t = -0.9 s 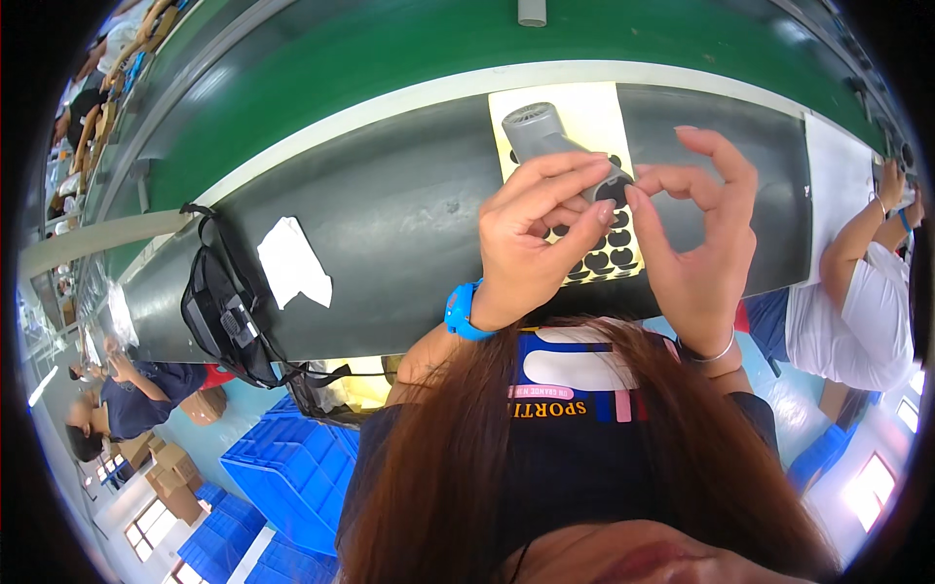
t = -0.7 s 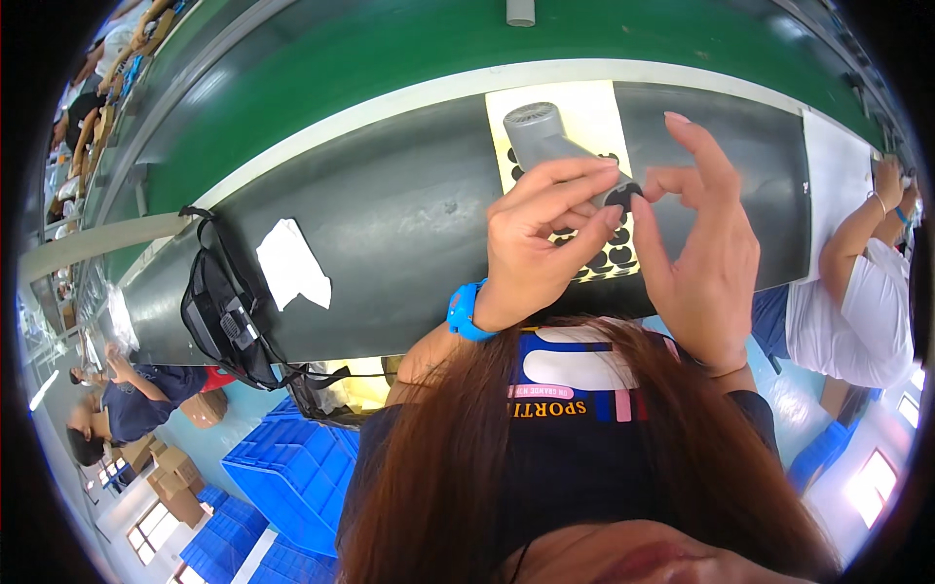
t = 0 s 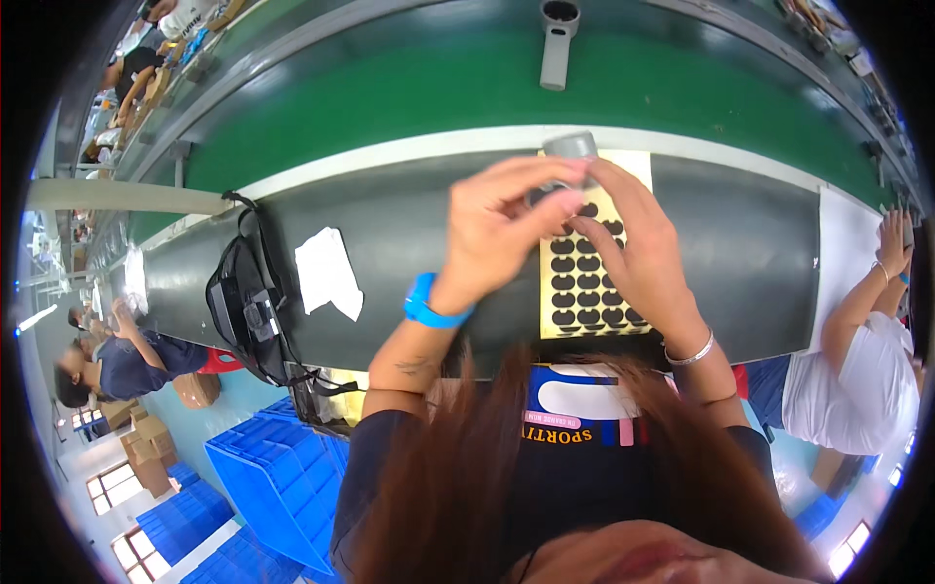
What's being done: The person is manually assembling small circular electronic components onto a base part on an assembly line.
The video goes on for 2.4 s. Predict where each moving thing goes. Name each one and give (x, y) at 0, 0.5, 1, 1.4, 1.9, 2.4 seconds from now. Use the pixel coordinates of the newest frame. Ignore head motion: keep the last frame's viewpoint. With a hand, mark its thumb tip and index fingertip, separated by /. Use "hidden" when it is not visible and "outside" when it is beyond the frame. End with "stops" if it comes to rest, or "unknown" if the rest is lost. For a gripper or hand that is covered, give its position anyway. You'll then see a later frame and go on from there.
grey plastic hair dryer housing: (567, 158) (510, 20) (470, 40) stops
grey plastic hair dryer housing: (557, 41) (557, 41) (533, 36) (577, 46) (614, 204) (608, 215)
black round adhesive pad: hidden (580, 213) (580, 213) (585, 215) (642, 253) (611, 258)
left hand: (571, 197)/(578, 170) (479, 73)/(493, 54) (528, 78)/(499, 66) (543, 29)/outside (589, 247)/(602, 207) (590, 264)/(608, 219)
right hand: (589, 222)/(592, 175) (620, 220)/(618, 205) (593, 218)/(599, 211) (600, 215)/(605, 209) (668, 260)/(699, 215) (639, 265)/(666, 222)

